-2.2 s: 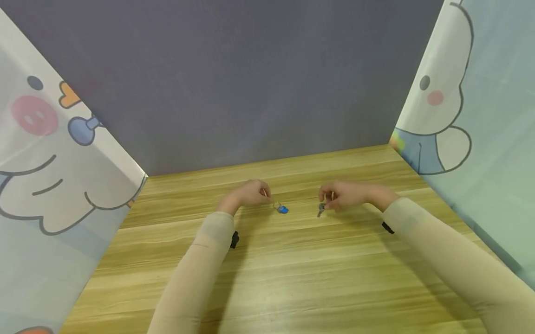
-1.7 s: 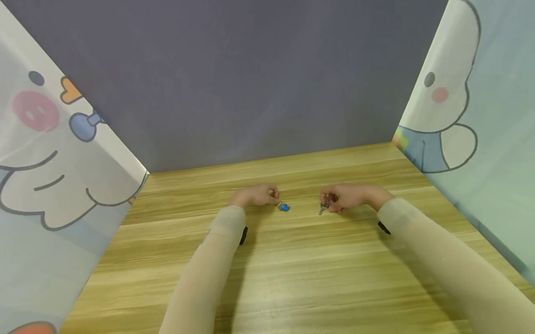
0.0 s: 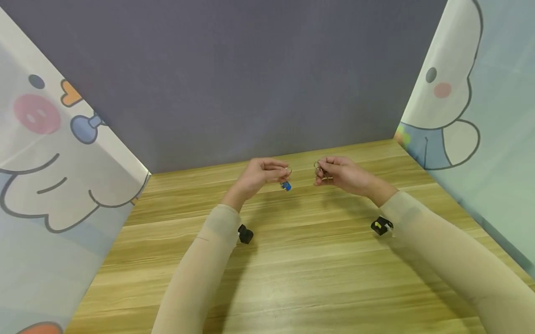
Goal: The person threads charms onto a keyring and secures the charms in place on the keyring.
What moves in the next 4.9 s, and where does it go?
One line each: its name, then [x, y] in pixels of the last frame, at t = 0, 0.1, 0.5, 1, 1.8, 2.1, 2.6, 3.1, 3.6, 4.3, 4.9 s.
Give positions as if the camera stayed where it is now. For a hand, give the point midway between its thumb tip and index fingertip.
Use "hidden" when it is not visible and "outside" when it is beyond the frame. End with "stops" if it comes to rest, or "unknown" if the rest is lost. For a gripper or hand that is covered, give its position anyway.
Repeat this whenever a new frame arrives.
blue charm with gold clasp: [287, 185] [289, 183] [288, 181] [295, 183] [303, 190] [302, 189] [306, 193] [311, 193] [310, 189] [306, 196] [297, 186]
silver key on keyring: [321, 172] [321, 172] [319, 168] [319, 172] [314, 171] [310, 174] hidden hidden hidden hidden hidden
left hand: [287, 169] [289, 169] [290, 170] [291, 173] [301, 181] [301, 182] [300, 183] [303, 185] [305, 182] [302, 182] [303, 175]
right hand: [320, 168] [319, 166] [319, 164] [316, 165] [313, 169] [309, 174] [310, 182] stops

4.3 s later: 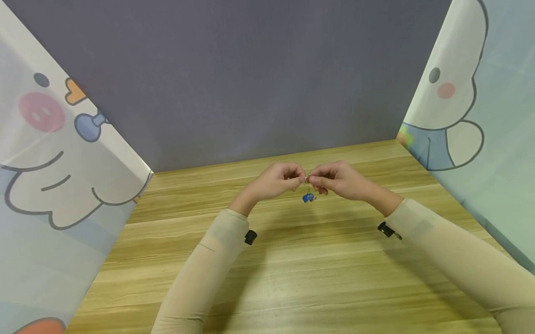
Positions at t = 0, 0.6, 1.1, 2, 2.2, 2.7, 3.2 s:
blue charm with gold clasp: [308, 196] [299, 186] [300, 186] stops
right hand: [312, 183] [311, 180] [306, 177] [307, 173] [309, 172] stops

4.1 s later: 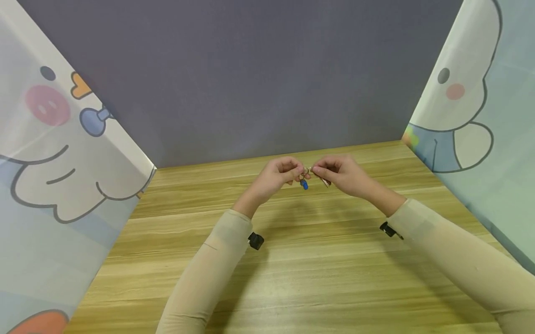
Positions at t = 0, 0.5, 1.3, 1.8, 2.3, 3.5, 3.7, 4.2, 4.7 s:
blue charm with gold clasp: [304, 184] [302, 189] [299, 187] [301, 184] [302, 189] [300, 189] [301, 189] [301, 190] [292, 207]
silver key on keyring: [322, 179] [322, 184] [322, 182] [324, 183] [325, 183] [325, 184] [324, 185] [322, 189] [319, 198]
left hand: [305, 171] [306, 177] [306, 174] [305, 173] [306, 176] [305, 179] [305, 178] [305, 180] [302, 203]
right hand: [315, 172] [316, 173] [313, 177] [315, 177] [313, 176] [314, 178] [314, 179] [313, 184] [315, 195]

